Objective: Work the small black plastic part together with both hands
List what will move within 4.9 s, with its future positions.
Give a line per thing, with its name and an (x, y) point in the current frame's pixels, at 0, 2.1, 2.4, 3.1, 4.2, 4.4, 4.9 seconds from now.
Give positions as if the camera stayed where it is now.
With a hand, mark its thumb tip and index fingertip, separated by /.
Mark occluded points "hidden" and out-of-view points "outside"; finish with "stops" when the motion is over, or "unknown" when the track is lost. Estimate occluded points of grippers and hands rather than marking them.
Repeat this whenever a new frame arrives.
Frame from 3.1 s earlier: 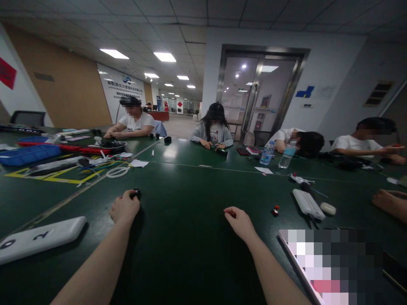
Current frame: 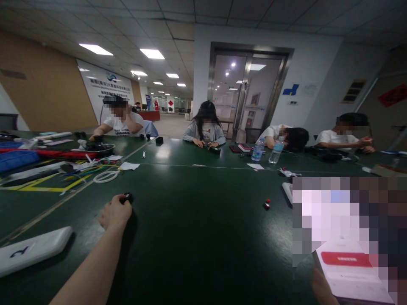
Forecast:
small black plastic part: (127, 199) (127, 198) (127, 199) (132, 198) (197, 227) stops
left hand: (127, 200)/(123, 198) (127, 200)/(124, 197) (127, 200)/(123, 197) (133, 199)/(125, 197) (198, 236)/(203, 227) (198, 237)/(204, 227) (196, 235)/(202, 222)

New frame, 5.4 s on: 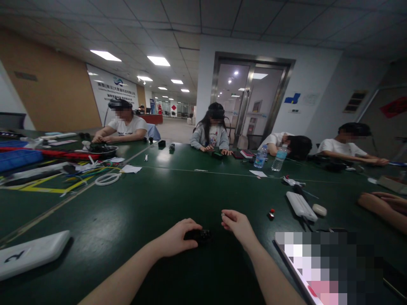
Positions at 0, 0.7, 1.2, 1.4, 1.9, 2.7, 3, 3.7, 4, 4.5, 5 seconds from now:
right hand: (222, 217)/(220, 211) (227, 219)/(225, 212) (226, 219)/(224, 212) (225, 219)/(225, 212) (224, 221)/(223, 214) (223, 220)/(222, 214) (222, 219)/(221, 213) (220, 224)/(218, 217) (209, 233)/(205, 226) (204, 241)/(200, 236) (201, 241)/(199, 236)

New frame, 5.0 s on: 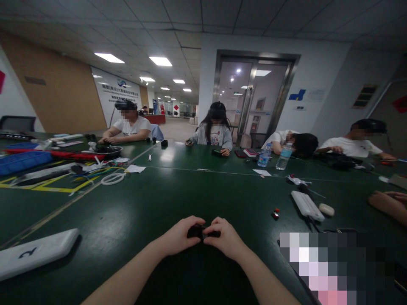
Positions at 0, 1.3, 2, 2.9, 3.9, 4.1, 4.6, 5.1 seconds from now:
small black plastic part: (198, 232) (200, 234) (136, 203) stops
left hand: (199, 242)/(205, 226) (198, 240)/(207, 236) (139, 202)/(139, 198) (132, 202)/(132, 199) stops
right hand: (205, 241)/(202, 235) (207, 237)/(206, 236) (226, 220)/(224, 216) stops

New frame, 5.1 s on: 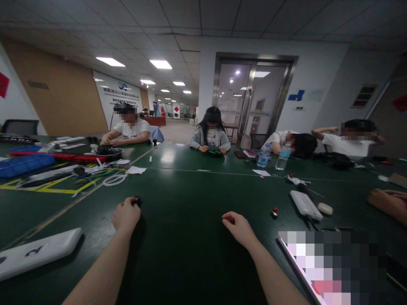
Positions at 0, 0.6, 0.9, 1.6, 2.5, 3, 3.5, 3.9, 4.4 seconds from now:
small black plastic part: (137, 202) (138, 202) (137, 202) (137, 202) (174, 209) (203, 232) stops
left hand: (136, 203)/(134, 200) (136, 203)/(135, 199) (136, 203)/(135, 199) (136, 202)/(134, 201) (172, 216)/(173, 206) (199, 241)/(208, 227) stops
right hand: (225, 222)/(222, 218) (225, 222)/(222, 219) (225, 222)/(221, 218) (225, 222)/(221, 219) (221, 222)/(219, 216) (211, 233)/(211, 229) (229, 217)/(229, 213) (225, 222)/(225, 219) (224, 222)/(226, 220)

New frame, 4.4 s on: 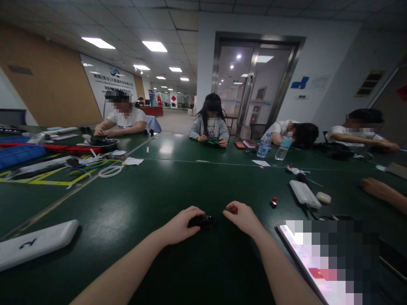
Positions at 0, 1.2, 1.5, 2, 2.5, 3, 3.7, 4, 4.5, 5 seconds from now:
left hand: (198, 229)/(206, 215) (199, 230)/(207, 216) (199, 230)/(207, 216) (198, 230)/(206, 216) (199, 230)/(207, 216) (200, 231)/(205, 213) (198, 232)/(210, 227) (197, 230)/(209, 225) (196, 227)/(208, 221) (196, 224)/(208, 221)
right hand: (224, 212)/(225, 210) (224, 215)/(225, 212) (224, 215)/(224, 212) (225, 215)/(224, 210) (224, 213)/(225, 210) (207, 228)/(205, 224) (207, 228)/(203, 224) (209, 226)/(206, 221) (210, 223)/(210, 224) (208, 222)/(209, 224)

